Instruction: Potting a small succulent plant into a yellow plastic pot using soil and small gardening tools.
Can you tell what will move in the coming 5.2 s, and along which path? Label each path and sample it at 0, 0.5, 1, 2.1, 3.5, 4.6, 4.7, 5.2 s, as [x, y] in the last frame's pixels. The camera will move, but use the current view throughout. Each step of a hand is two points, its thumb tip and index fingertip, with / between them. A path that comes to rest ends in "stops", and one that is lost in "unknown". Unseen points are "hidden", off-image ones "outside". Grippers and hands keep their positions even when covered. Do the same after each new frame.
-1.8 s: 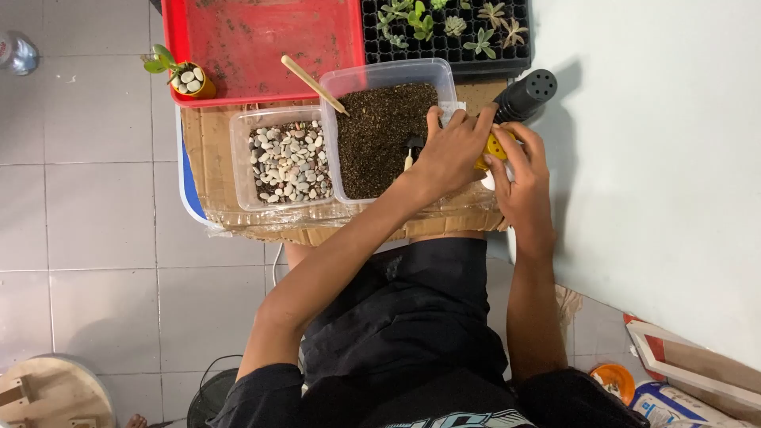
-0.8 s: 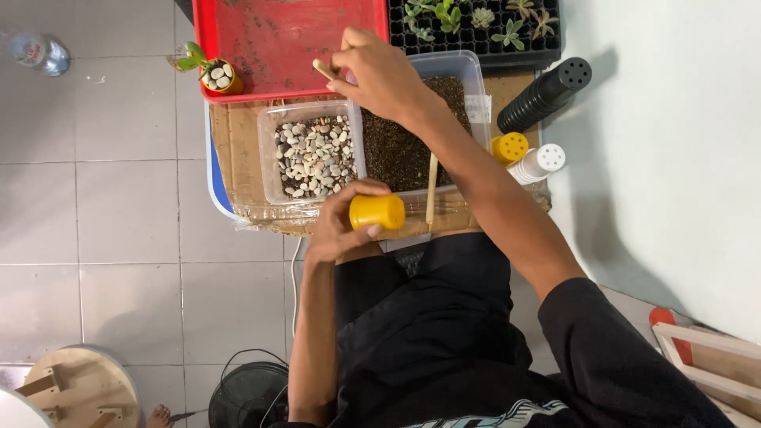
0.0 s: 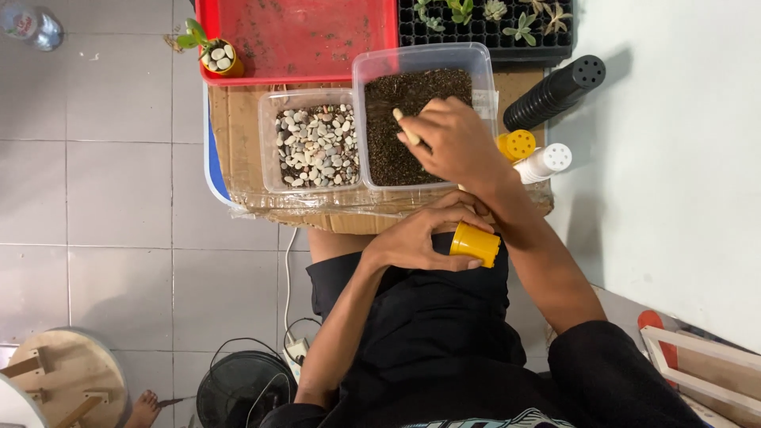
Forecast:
small yellow plastic pot: [474, 245] [479, 246] [467, 254] [355, 155] [371, 101] [392, 43] [388, 48] [420, 111]
wooden-handled mini rake: [411, 134] [457, 158] [410, 113] [460, 147] [388, 52] stops
wooden-handled mini trowel: [464, 172] [464, 172] [464, 172] [464, 172] [491, 140] [532, 143] [539, 145] [537, 153]
left hand: [476, 271]/[489, 232] [475, 271]/[494, 233] [467, 280]/[487, 239] [379, 166]/[351, 133] [399, 113]/[372, 82] [409, 63]/[386, 27] [410, 69]/[375, 29] [426, 133]/[415, 79]
right hand: [405, 133]/[401, 128] [464, 164]/[451, 158] [412, 118]/[399, 112] [470, 160]/[459, 151] [486, 154]/[496, 146] [534, 156]/[538, 146] [546, 153]/[545, 149] [537, 164]/[552, 150]

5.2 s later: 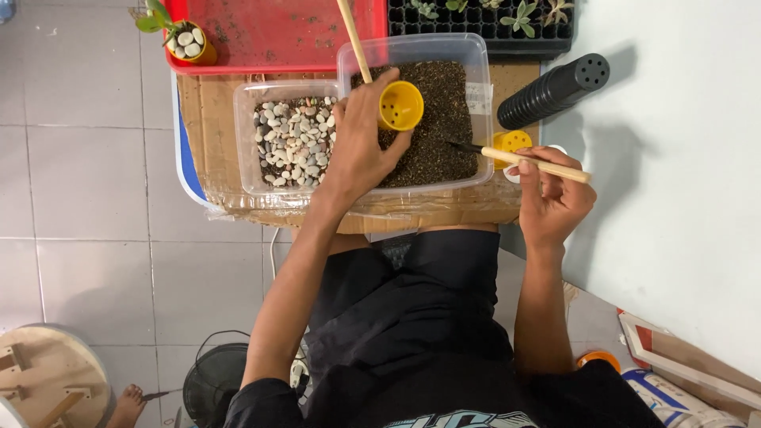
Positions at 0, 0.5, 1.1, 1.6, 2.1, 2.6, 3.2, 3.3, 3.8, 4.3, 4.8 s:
small yellow plastic pot: [400, 107] [399, 109] [413, 124] [404, 108] [399, 106] [404, 110] [394, 104] [388, 100] [391, 97] [396, 100] [415, 121]
wooden-handled mini trowel: [520, 160] [494, 173] [511, 155] [493, 144] [473, 177] [522, 153] [481, 119] [471, 125] [455, 170] [480, 175] [469, 150]
left hand: [407, 129]/[394, 73] [403, 131]/[392, 86] [411, 138]/[415, 102] [412, 124]/[399, 86] [393, 123]/[395, 79] [393, 122]/[404, 83] [401, 124]/[385, 82] [397, 119]/[377, 77] [395, 119]/[382, 74] [391, 123]/[388, 77] [412, 140]/[410, 96]
right hand: [520, 162]/[536, 148] [496, 171]/[500, 165] [519, 152]/[513, 150] [492, 142]/[495, 141] [477, 176]/[478, 168] [546, 152]/[540, 146] [481, 126]/[480, 114] [467, 128]/[467, 117] [462, 179]/[459, 166] [494, 179]/[495, 167] [473, 159]/[472, 147]

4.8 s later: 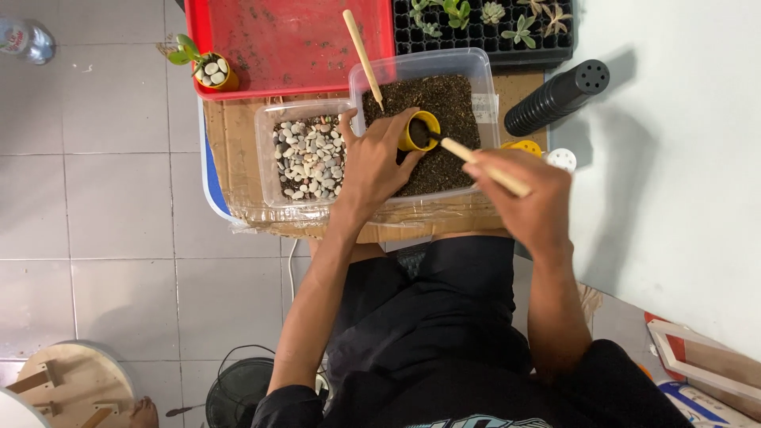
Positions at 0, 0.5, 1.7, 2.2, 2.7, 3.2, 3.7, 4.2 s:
small yellow plastic pot: [420, 132] [408, 120] [406, 122] [406, 124] [402, 118] [405, 118] [414, 127] [418, 130]
wooden-handled mini trowel: [471, 158] [487, 181] [534, 147] [499, 135] [452, 184] [484, 183] [495, 165] [494, 160]
left hand: [417, 151]/[413, 109] [415, 136]/[399, 100] [413, 138]/[397, 104] [416, 141]/[395, 105] [412, 133]/[389, 100] [411, 133]/[394, 99] [417, 143]/[411, 106] [418, 145]/[416, 107]
right hand: [476, 166]/[474, 154] [487, 187]/[484, 181] [554, 149]/[553, 145] [502, 145]/[503, 140] [459, 188]/[461, 175] [487, 191]/[487, 178] [500, 178]/[502, 170] [500, 169]/[501, 164]

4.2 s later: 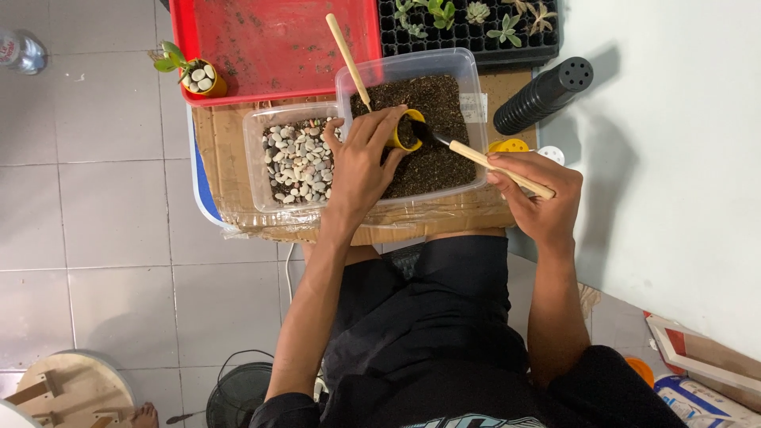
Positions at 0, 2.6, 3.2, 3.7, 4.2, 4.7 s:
small yellow plastic pot: [408, 131] [398, 126] [417, 130] [417, 132] [433, 128] [406, 130]
wooden-handled mini trowel: [483, 159] [497, 210] stops
left hand: [408, 146]/[405, 107] [406, 147]/[389, 102] [431, 155]/[401, 115] [431, 155]/[403, 115] [418, 164]/[407, 107] [418, 151]/[393, 112]
right hand: [490, 168]/[490, 163] [732, 352]/outside [450, 138]/[457, 94] [418, 160]/[453, 99] [418, 153]/[448, 107] [480, 215]/[516, 172]

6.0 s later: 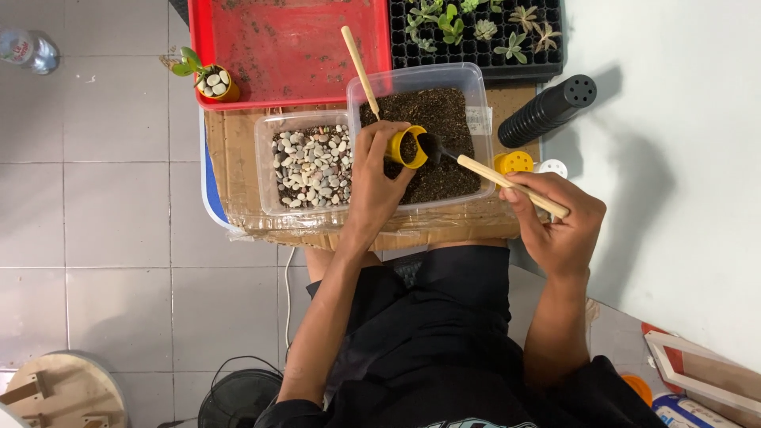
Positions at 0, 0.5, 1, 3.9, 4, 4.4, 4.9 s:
wooden-handled mini trowel: [493, 176] [482, 166] [487, 164] [452, 190] stops
green succulent seedling: hidden hidden hidden hidden outside [440, 128] [435, 128]
left hand: [416, 157]/[408, 124] [419, 155]/[408, 124] [423, 155]/[404, 124] [424, 163]/[402, 124] [425, 162]/[401, 119] [429, 172]/[403, 119] [431, 172]/[410, 128]
right hand: [509, 184]/[509, 178] [505, 168]/[499, 162] [527, 173]/[519, 168] unknown

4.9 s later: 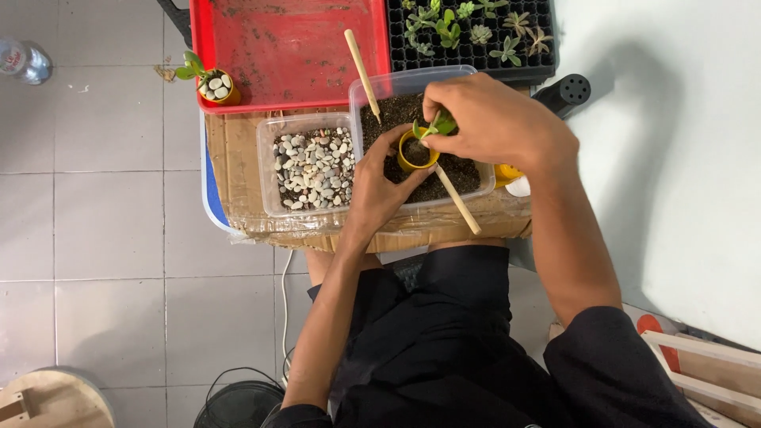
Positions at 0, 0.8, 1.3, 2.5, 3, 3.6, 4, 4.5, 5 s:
small yellow plastic pot: [417, 151] [417, 155] [418, 154] [415, 156] [413, 151] [402, 147] [402, 144] stops
wooden-handled mini trowel: [452, 193] [452, 193] [452, 193] [452, 193] [456, 198] [480, 156] [438, 180] [454, 184] [506, 159]
green succulent seedling: [434, 128] [418, 128] [412, 131] [419, 124] [415, 121] [398, 118] [397, 113] stops
left hand: [430, 172]/[409, 129] [427, 175]/[404, 135] [428, 175]/[400, 138] [428, 175]/[415, 136] [425, 167]/[412, 131] [420, 158]/[400, 128] stops
right hand: [433, 139]/[436, 118] [418, 143]/[419, 116] [418, 136]/[418, 113] [425, 145]/[422, 91] [447, 180]/[456, 164] [490, 160]/[484, 151] [456, 183]/[455, 181] [456, 179]/[448, 180] [512, 165]/[502, 154]

